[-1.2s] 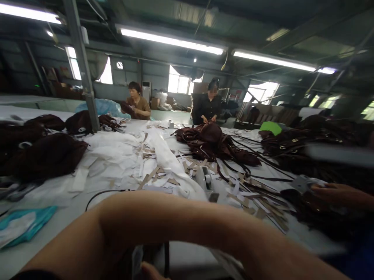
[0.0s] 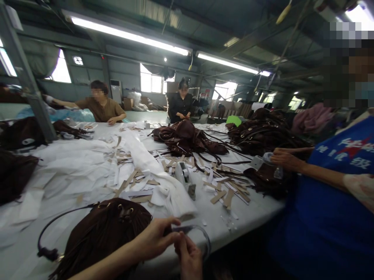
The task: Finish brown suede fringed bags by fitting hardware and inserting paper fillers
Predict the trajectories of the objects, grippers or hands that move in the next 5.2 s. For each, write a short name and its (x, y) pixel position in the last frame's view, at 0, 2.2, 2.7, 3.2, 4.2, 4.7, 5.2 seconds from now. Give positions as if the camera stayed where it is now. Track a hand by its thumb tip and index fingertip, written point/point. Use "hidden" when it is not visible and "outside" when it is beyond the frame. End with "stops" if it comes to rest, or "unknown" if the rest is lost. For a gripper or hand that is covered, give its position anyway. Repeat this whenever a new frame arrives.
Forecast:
brown suede fringed bag with strap: (105, 236) (69, 264) (61, 257) (60, 254) (62, 249) (55, 251) (57, 249)
clear plastic strap sleeve: (200, 233) hidden hidden hidden (147, 258) (148, 249) hidden
left hand: (179, 235)/(181, 230) outside (134, 277)/(135, 276) (139, 273)/outside (128, 258)/(124, 264) (128, 255)/(126, 262) (126, 258)/(128, 260)

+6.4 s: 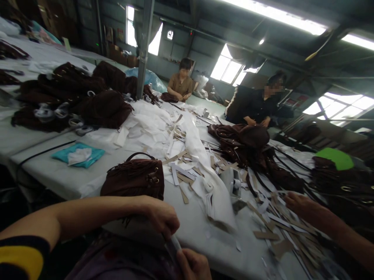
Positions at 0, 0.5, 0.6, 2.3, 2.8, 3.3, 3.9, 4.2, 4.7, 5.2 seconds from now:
brown suede fringed bag with strap: (133, 183) (131, 182) (132, 183) (141, 175) (146, 176) (140, 182) (136, 185) (141, 186) (146, 186) (148, 186)
clear plastic strap sleeve: (175, 245) (173, 238) (173, 238) (197, 215) (202, 222) (229, 104) (198, 152) (200, 155) stops
left hand: (166, 237)/(167, 236) (157, 216)/(156, 217) (155, 217)/(155, 219) (172, 168)/(167, 174) (188, 209)/(177, 213) (179, 174)/(178, 182) (186, 189)/(179, 192) (188, 185)/(180, 190) (190, 190)/(184, 192) (180, 199)/(176, 200)
right hand: (177, 250)/(177, 270) (178, 237)/(175, 249) (176, 237)/(172, 249) unknown

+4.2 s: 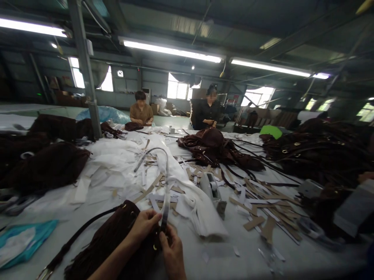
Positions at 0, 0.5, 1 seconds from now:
brown suede fringed bag with strap: (108, 243) (115, 239) (118, 238)
left hand: (163, 212)/(158, 221) (168, 216)/(162, 221) (161, 232)/(157, 235)
right hand: (162, 230)/(161, 221) (164, 235)/(159, 229) (163, 239)/(170, 220)

